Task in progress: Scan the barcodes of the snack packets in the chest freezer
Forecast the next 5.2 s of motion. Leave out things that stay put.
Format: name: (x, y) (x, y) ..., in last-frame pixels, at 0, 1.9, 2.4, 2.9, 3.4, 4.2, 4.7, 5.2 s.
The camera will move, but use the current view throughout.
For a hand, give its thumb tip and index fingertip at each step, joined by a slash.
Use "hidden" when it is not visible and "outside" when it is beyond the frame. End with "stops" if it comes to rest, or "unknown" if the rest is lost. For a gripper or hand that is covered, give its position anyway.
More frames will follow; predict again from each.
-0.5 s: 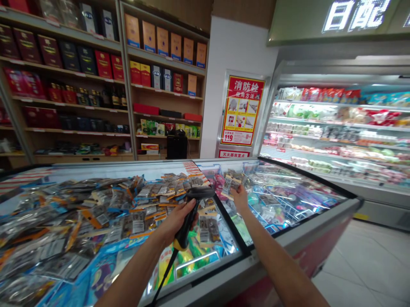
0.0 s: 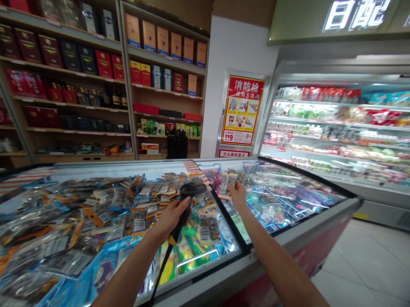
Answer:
black and yellow barcode scanner: (186, 206) (176, 206) (184, 205) (189, 205) (173, 204) (236, 188) (235, 189) (237, 195)
clear snack packet with blue edge: (227, 183) (236, 180) (215, 181) (216, 181) (210, 184) (200, 191) stops
left hand: (191, 197)/(192, 212) (180, 197)/(183, 213) (188, 198)/(190, 212) (191, 198)/(193, 210) (176, 195)/(180, 209) (214, 215)/(211, 196) (205, 239)/(208, 216) (203, 232)/(206, 213)
right hand: (228, 184)/(228, 181) (236, 184)/(237, 184) (217, 182)/(216, 179) (218, 183)/(217, 180) unknown

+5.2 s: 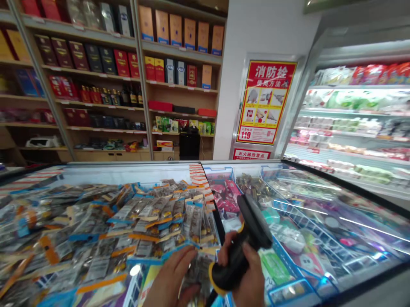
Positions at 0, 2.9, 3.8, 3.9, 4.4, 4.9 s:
black and yellow barcode scanner: (245, 243) (269, 270) (315, 217) (322, 198) (275, 255) (277, 259)
clear snack packet with blue edge: (193, 218) (245, 199) (245, 200) (244, 199) (238, 194) (240, 197)
left hand: (191, 285)/(198, 252) (241, 208)/(238, 201) (241, 209)/(239, 204) (241, 208)/(237, 203) (235, 204)/(232, 199) (236, 205)/(233, 199)
right hand: (243, 242)/(232, 240) (277, 254)/(262, 251) (317, 206)/(309, 206) (316, 193)/(315, 194) (282, 239)/(268, 241) (283, 242)/(269, 244)

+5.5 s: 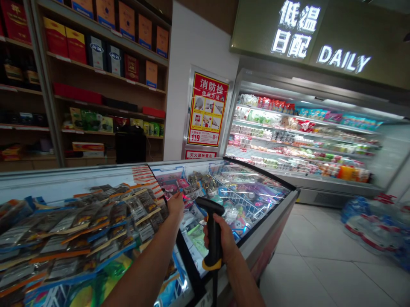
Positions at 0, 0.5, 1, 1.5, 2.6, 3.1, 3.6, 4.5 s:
black and yellow barcode scanner: (213, 229) (222, 220) (220, 222) (219, 227) (221, 233) (227, 224) (206, 222) (206, 239)
clear packet of brown snacks: hidden hidden hidden (146, 197) (188, 192) hidden hidden hidden
clear packet of brown snacks: hidden hidden hidden hidden hidden hidden (164, 213) (180, 196)
left hand: (184, 193)/(184, 192) (190, 197)/(190, 191) (173, 190)/(170, 181) (147, 197)/(144, 198) (181, 199)/(181, 199) unknown
right hand: (215, 213)/(206, 220) (226, 209)/(217, 211) (224, 210)/(215, 212) (224, 215)/(214, 215) (225, 216)/(216, 221) (230, 212)/(223, 213) (207, 210)/(203, 217) (208, 222)/(201, 226)

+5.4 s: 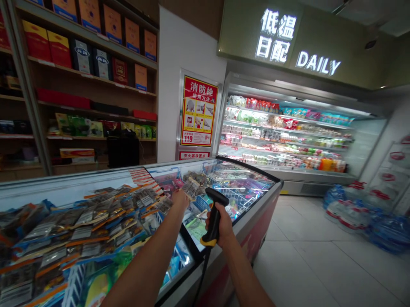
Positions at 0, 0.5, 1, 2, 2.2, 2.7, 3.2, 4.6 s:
black and yellow barcode scanner: (215, 215) (224, 215) (213, 217) (209, 224) (210, 223) (212, 220) (220, 219) (208, 227)
clear packet of brown snacks: hidden hidden hidden (182, 188) (184, 188) (185, 186) (196, 191) hidden
right hand: (217, 202)/(211, 207) (226, 203)/(220, 206) (216, 204)/(210, 208) (210, 210)/(204, 215) (210, 209)/(204, 214) (212, 206)/(207, 212) (220, 205)/(216, 211) (210, 211)/(204, 215)

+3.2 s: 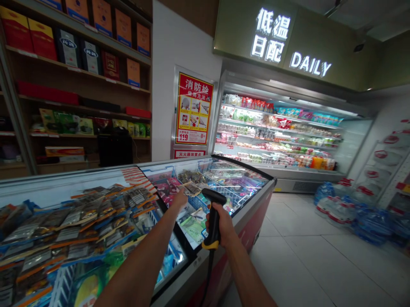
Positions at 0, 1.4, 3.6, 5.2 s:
black and yellow barcode scanner: (213, 217) (201, 225) (197, 212) (196, 215)
left hand: (189, 194)/(190, 189) (167, 199)/(171, 194) (161, 182)/(162, 182) (166, 189)/(165, 186)
right hand: (214, 203)/(209, 209) (203, 209)/(197, 213) (201, 204)/(196, 206) (200, 204)/(195, 208)

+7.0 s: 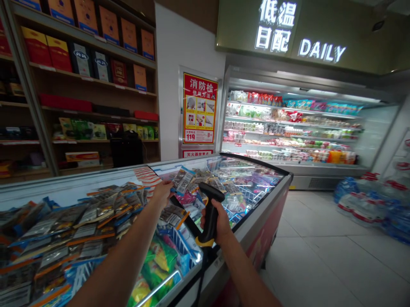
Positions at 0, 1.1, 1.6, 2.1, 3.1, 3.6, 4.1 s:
clear snack packet with blue edge: (183, 180) (182, 178) (192, 185) hidden hidden hidden hidden
clear snack packet with orange edge: (174, 216) (174, 216) (175, 216) (176, 216) (178, 181) hidden hidden
left hand: (174, 183)/(173, 182) (178, 185)/(177, 182) (198, 187)/(197, 187) (169, 212)/(176, 209) (177, 183)/(177, 177) unknown

